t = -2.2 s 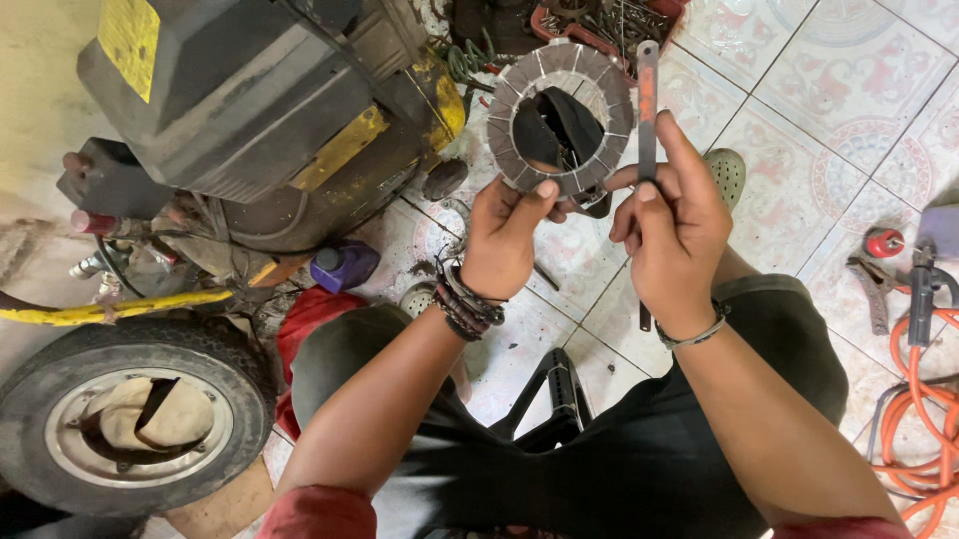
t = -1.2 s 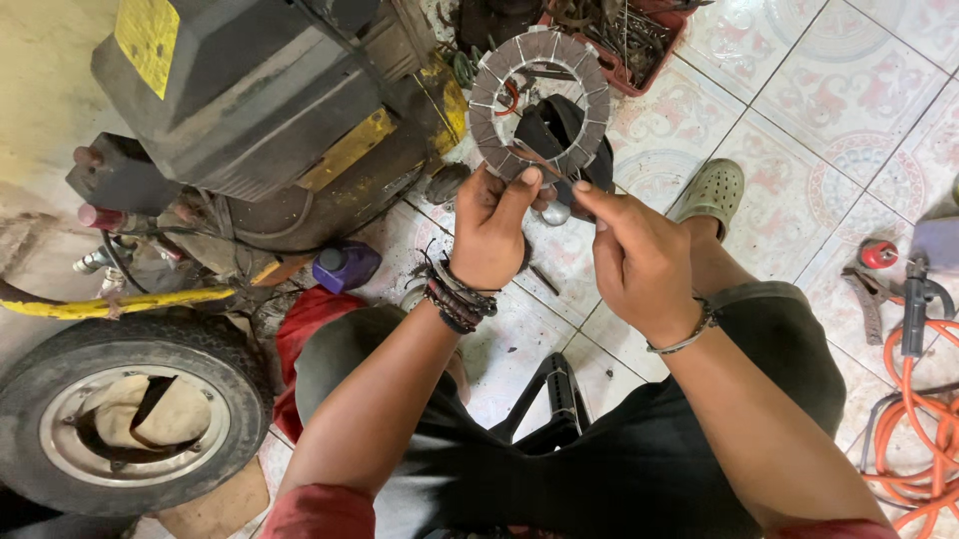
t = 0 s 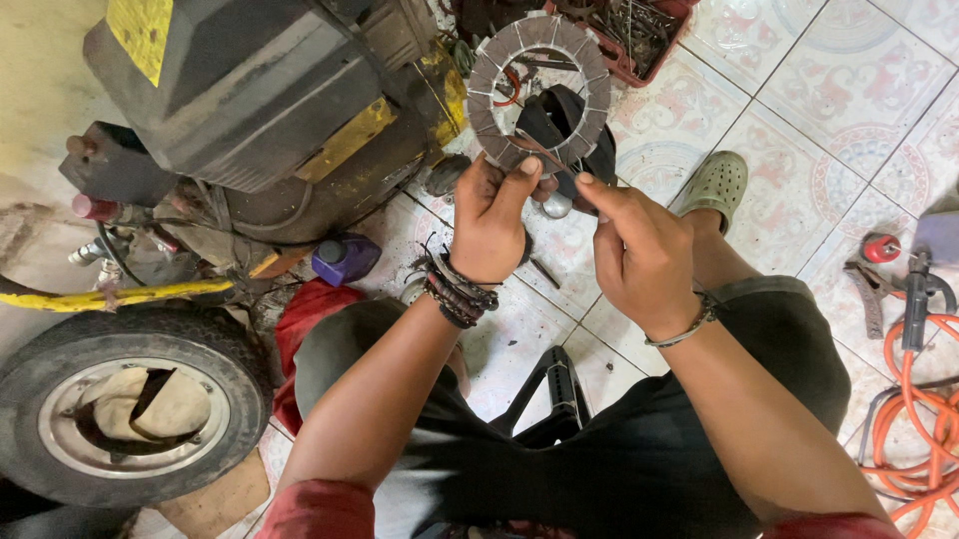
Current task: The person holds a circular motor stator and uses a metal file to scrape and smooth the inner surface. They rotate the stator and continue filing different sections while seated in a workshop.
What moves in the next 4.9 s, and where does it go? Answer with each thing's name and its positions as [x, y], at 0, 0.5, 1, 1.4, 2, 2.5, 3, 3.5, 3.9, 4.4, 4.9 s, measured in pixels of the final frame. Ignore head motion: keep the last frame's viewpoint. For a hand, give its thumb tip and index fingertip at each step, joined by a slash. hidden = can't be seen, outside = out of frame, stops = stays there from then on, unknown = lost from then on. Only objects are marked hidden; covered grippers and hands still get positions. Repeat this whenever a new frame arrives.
left hand: [533, 160]/[542, 154] [533, 160]/[540, 150] [541, 169]/[554, 159] [540, 167]/[549, 164] [541, 167]/[552, 170] [539, 169]/[552, 173] [529, 165]/[541, 165] [542, 171]/[551, 176] stops

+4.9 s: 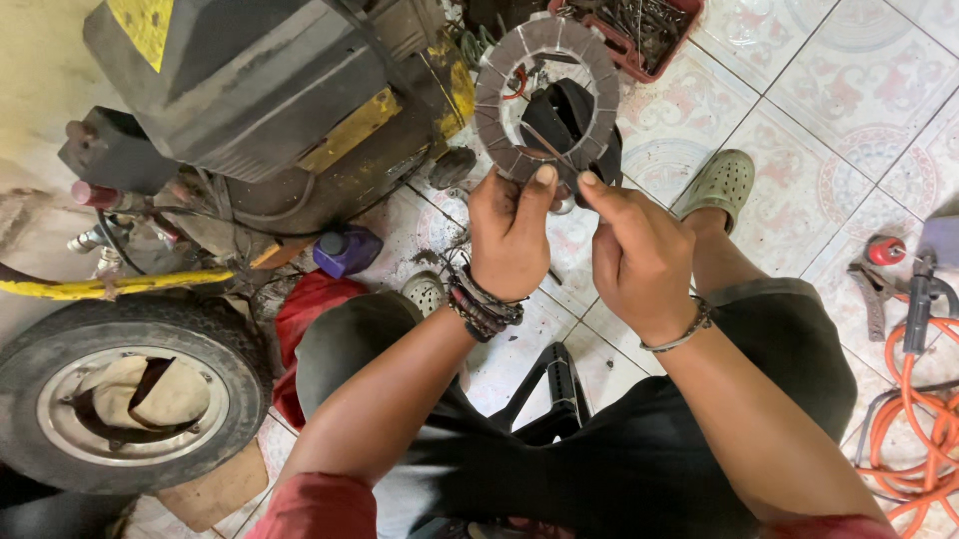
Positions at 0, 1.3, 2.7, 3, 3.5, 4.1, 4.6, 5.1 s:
grooved ring-shaped clutch plate: [547, 99] [540, 98] [536, 97] [534, 95] [536, 92] [519, 83] [514, 79] [512, 76]
left hand: [542, 167]/[555, 172] [536, 168]/[549, 173] [531, 162]/[545, 176] [532, 166]/[544, 176] [531, 160]/[544, 177] [516, 149]/[532, 168] stops

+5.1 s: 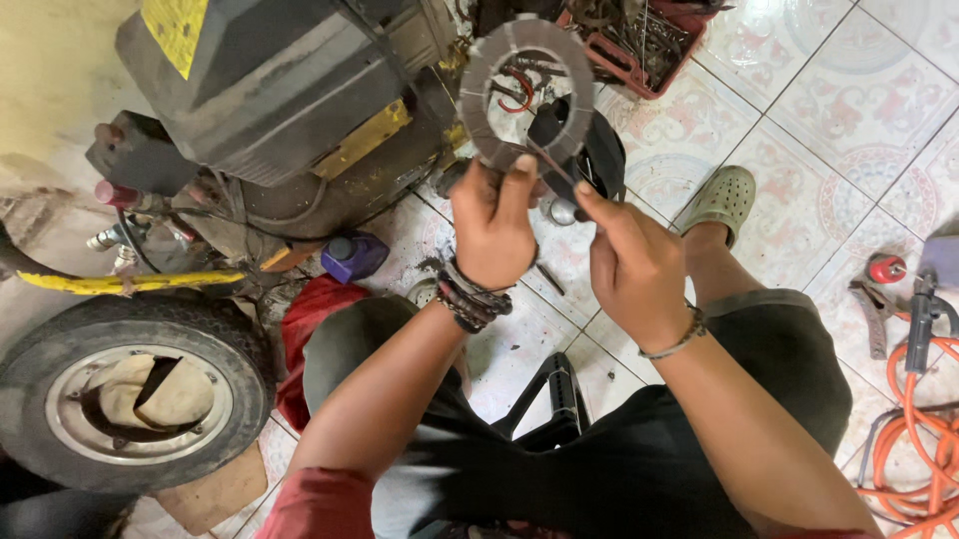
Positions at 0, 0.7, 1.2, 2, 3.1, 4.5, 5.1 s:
grooved ring-shaped clutch plate: [526, 94] [464, 60] [589, 122] [542, 90] [529, 94] [561, 97] [538, 90]
hacksaw blade with orange markings: [565, 175] [578, 174] [599, 161] [577, 168] [571, 176] [597, 158] [576, 172]
left hand: [523, 158]/[535, 181] [462, 131]/[480, 141] [552, 169]/[561, 152] [527, 154]/[542, 162] [524, 155]/[534, 168] [542, 163]/[558, 162] [529, 154]/[543, 159]
right hand: [612, 218]/[579, 194] [627, 213]/[592, 193] [648, 202]/[614, 179] [630, 213]/[591, 189] [619, 224]/[587, 200] [644, 203]/[613, 178] [627, 214]/[591, 188]

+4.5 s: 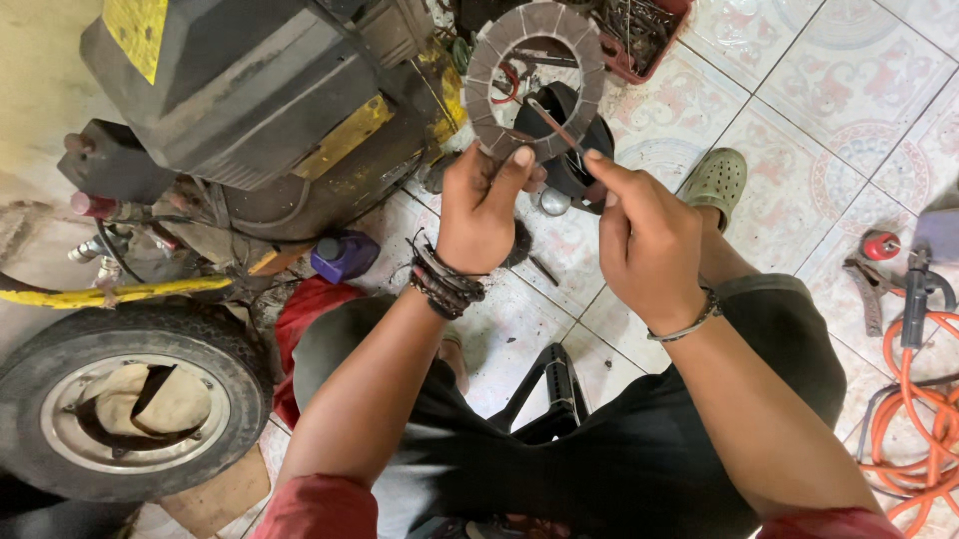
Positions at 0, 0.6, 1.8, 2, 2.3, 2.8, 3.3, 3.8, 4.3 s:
grooved ring-shaped clutch plate: [533, 82] [511, 76] [492, 59] [538, 78] [519, 74] [488, 66] [506, 80] [494, 77] [521, 73]
hacksaw blade with orange markings: [574, 144] [553, 159] [600, 145] [588, 150] [564, 160] [554, 165] [555, 165] [557, 170] [618, 157]
left hand: [519, 151]/[535, 150] [506, 143]/[521, 147] [481, 136]/[500, 134] [508, 149]/[525, 147] [505, 145]/[525, 157] [483, 132]/[498, 145] [500, 144]/[519, 153] [489, 142]/[511, 146] [511, 147]/[523, 142]
right hand: [624, 188]/[591, 164] [608, 200]/[569, 175] [640, 193]/[616, 162] [630, 192]/[605, 170] [620, 203]/[583, 183] [614, 205]/[574, 182] [611, 204]/[569, 184] [615, 212]/[577, 189] [649, 193]/[630, 167]

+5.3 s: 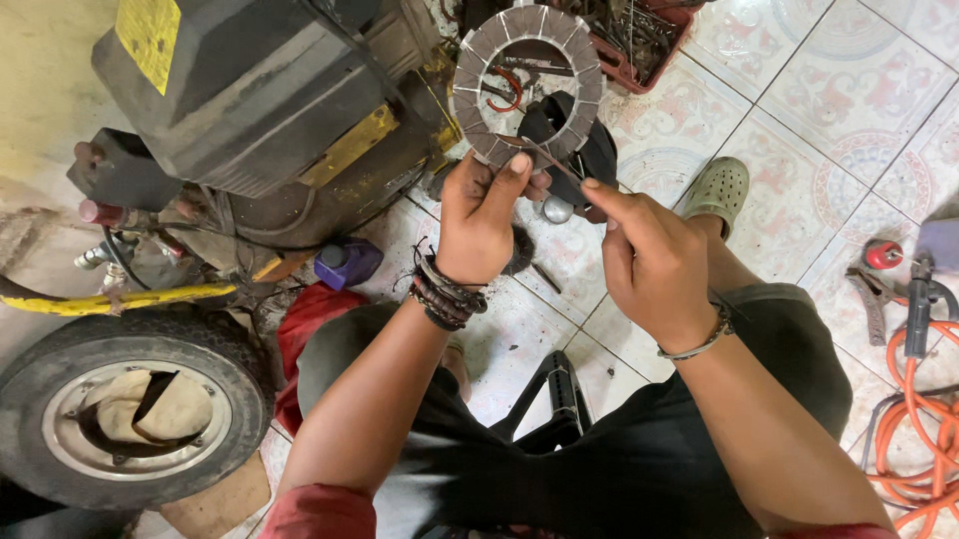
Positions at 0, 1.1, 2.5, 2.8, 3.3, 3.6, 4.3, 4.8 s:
grooved ring-shaped clutch plate: [526, 85] [476, 58] [572, 123] [560, 125] [551, 125] [552, 125] [569, 116] [568, 126]
hacksaw blade with orange markings: [571, 175] [611, 158] [657, 181] [650, 179] [638, 176] [639, 176] [657, 170] [651, 176]
left hand: [520, 160]/[531, 160] [471, 132]/[482, 132] [581, 204]/[584, 171] [571, 204]/[572, 178] [565, 216]/[563, 175] [561, 212]/[558, 172] [535, 199]/[552, 195] [542, 195]/[554, 202]
right hand: [622, 210]/[585, 191] [642, 194]/[617, 161] [638, 155]/[615, 151] [632, 157]/[609, 153] [618, 157]/[595, 151] [616, 150]/[594, 142] [639, 148]/[615, 141] [634, 150]/[610, 147]

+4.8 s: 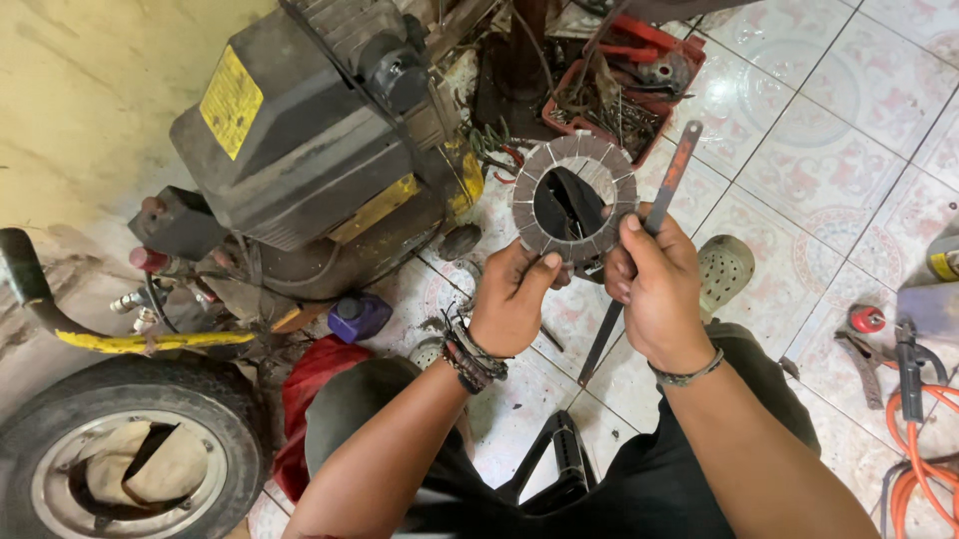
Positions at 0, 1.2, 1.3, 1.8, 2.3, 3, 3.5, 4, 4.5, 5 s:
grooved ring-shaped clutch plate: [574, 198] [594, 290] [592, 291] [585, 207] [577, 200] [541, 178] [540, 175] [531, 174] [552, 181] [577, 190]
hacksaw blade with orange markings: [646, 240] [668, 239] [669, 239] [649, 244] [646, 245] [614, 221] [586, 236] [576, 238] [615, 228] [637, 250]
left hand: [553, 254]/[563, 261] [553, 285]/[555, 219] [553, 277]/[553, 219] [544, 252]/[560, 238] [559, 253]/[565, 255] [528, 228]/[546, 235] [527, 230]/[551, 239] [523, 225]/[549, 241] [541, 235]/[560, 246] [520, 226]/[558, 231]
right hand: [630, 217]/[610, 215] [646, 247]/[621, 232] [645, 250]/[622, 236] [632, 232]/[615, 219] [626, 229]/[619, 230] [626, 229]/[589, 256] [612, 240]/[576, 251] [602, 246]/[577, 266] [611, 236]/[594, 234] [610, 236]/[616, 239]

